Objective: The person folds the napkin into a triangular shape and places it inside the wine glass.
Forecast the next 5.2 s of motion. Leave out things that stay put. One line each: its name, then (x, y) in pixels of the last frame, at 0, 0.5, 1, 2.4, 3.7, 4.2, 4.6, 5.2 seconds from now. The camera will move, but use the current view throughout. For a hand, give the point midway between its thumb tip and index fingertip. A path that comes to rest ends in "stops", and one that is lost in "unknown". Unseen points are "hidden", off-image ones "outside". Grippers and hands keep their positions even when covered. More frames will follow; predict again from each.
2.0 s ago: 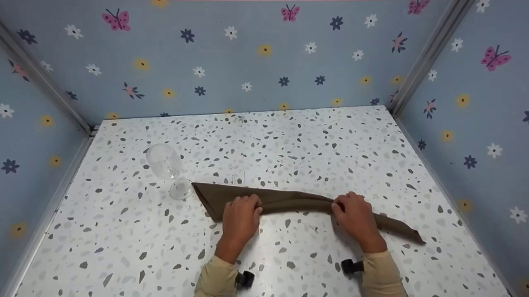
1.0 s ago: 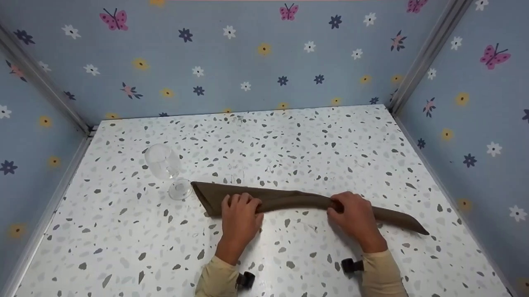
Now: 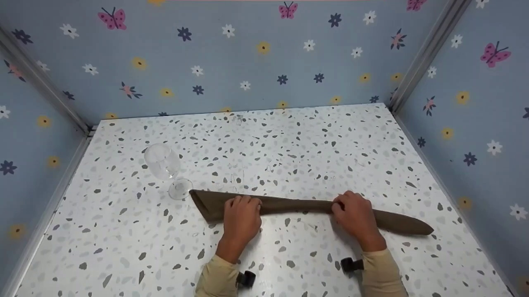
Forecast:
brown cloth napkin: (296, 205) (295, 205) (293, 203) (281, 186) (290, 164) stops
left hand: (253, 202) (254, 200) (256, 200) (251, 184) (264, 168) (264, 168) (265, 166) (272, 165)
right hand: (329, 201) (326, 197) (319, 195) (295, 181) (302, 159) (301, 159) (300, 158) (294, 162)

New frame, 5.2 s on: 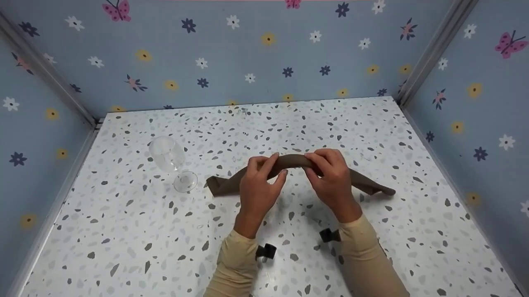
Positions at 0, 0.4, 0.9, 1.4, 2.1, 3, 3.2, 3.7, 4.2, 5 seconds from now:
brown cloth napkin: (293, 161) (291, 164) (289, 169) (287, 172) (286, 167) (282, 159) (282, 158) (284, 155) (285, 153) (288, 151)
left hand: (277, 158) (279, 159) (283, 164) (282, 170) (271, 163) (253, 156) (251, 156) (247, 155) stops
right hand: (299, 155) (294, 159) (289, 164) (285, 167) (291, 160) (292, 163) (291, 164) (287, 169) (282, 174) (282, 164)

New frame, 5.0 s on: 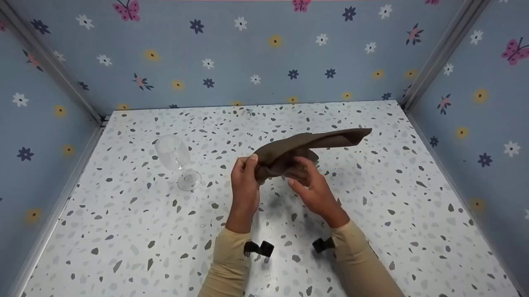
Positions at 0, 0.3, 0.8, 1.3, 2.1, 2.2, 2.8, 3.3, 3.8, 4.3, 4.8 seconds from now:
brown cloth napkin: (293, 152) (294, 152) (292, 155) (291, 161) (301, 167) (302, 168) (302, 169) (304, 166) stops
left hand: (251, 155) (254, 155) (250, 158) (249, 163) (261, 174) (262, 174) (264, 176) (268, 177) (271, 177) (273, 181) (275, 184)
right hand: (286, 165) (288, 163) (286, 165) (288, 163) (296, 155) (296, 154) (292, 158) (293, 161) stops

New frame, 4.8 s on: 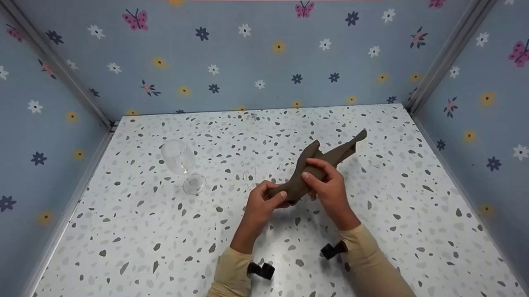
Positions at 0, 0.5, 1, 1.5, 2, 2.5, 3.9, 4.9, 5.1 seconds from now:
left hand: (278, 187) (279, 190) (278, 186) (274, 180) (268, 180) (259, 181) (236, 180) (211, 177) (205, 177)

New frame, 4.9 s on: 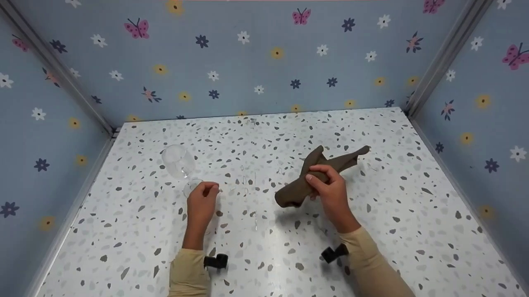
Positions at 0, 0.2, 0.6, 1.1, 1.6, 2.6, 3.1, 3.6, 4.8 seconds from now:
clear wine glass: (181, 167) (181, 167) (181, 167) (181, 167) (181, 167) (181, 166) (180, 166) (188, 165) (207, 166)
left hand: (212, 182) (206, 181) (197, 181) (188, 179) (182, 178) (178, 166) (175, 163) (182, 163) (202, 164)

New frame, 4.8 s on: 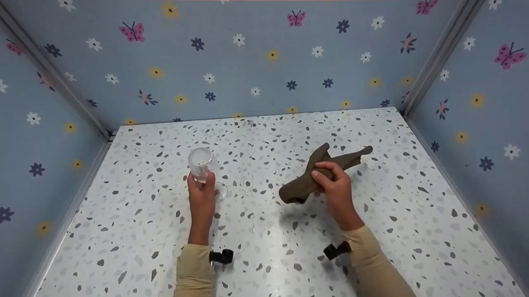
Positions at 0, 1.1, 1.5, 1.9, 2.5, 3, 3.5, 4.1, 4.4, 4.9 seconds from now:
brown cloth napkin: (317, 172) (317, 172) (317, 172) (317, 172) (325, 169) (328, 167) (332, 165) stops
clear wine glass: (204, 168) (226, 170) (234, 171) (241, 172) (250, 173) (261, 175) (270, 175) (275, 180) (276, 183) (278, 185)
left hand: (199, 167) (221, 167) (229, 168) (236, 169) (245, 170) (255, 171) (264, 173) (270, 178) (271, 181) (272, 184)
right hand: (308, 164) (308, 165) (308, 165) (309, 164) (318, 160) (322, 158) (326, 156) stops

